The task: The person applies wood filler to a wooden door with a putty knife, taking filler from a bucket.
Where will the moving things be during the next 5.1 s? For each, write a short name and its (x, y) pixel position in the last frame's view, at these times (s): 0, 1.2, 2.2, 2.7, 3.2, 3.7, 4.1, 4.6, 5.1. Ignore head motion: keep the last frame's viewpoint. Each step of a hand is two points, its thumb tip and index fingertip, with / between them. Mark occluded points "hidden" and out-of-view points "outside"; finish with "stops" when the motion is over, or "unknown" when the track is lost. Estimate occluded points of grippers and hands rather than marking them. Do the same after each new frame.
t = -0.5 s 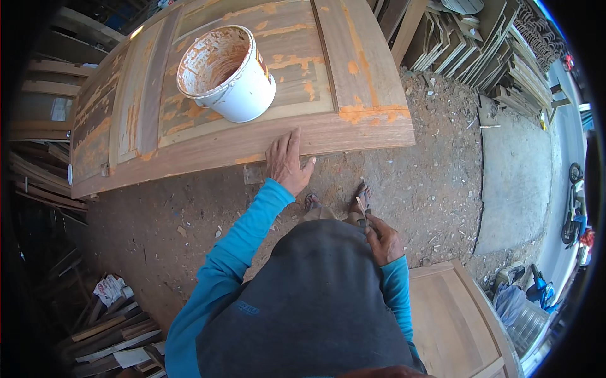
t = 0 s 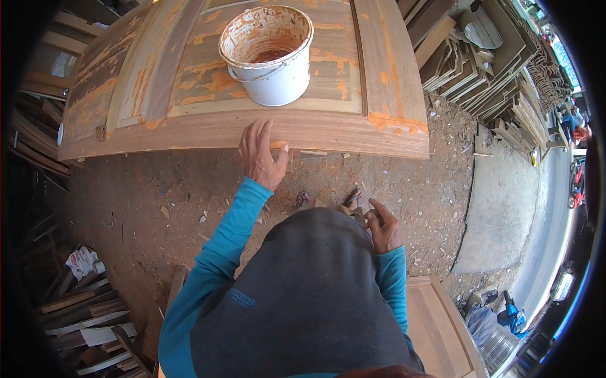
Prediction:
narrow metal putty knife: (365, 219) (351, 187) (393, 109) (388, 103) (348, 106) hidden hidden hidden hidden
left hand: (283, 150)/(268, 122) (244, 134)/(220, 117) (280, 132)/(257, 107) (273, 122)/(252, 105) (233, 80)/(214, 69) (240, 85)/(225, 69) (241, 87)/(229, 71) (257, 73)/(253, 57) (236, 52)/(245, 45)
right hand: (370, 216)/(372, 202) (354, 200)/(354, 189) (394, 124)/(393, 112) (390, 117)/(392, 103) (342, 107)/(348, 100) (356, 123)/(350, 131) (365, 140)/(364, 143) (363, 144)/(371, 144) (354, 141)/(361, 140)

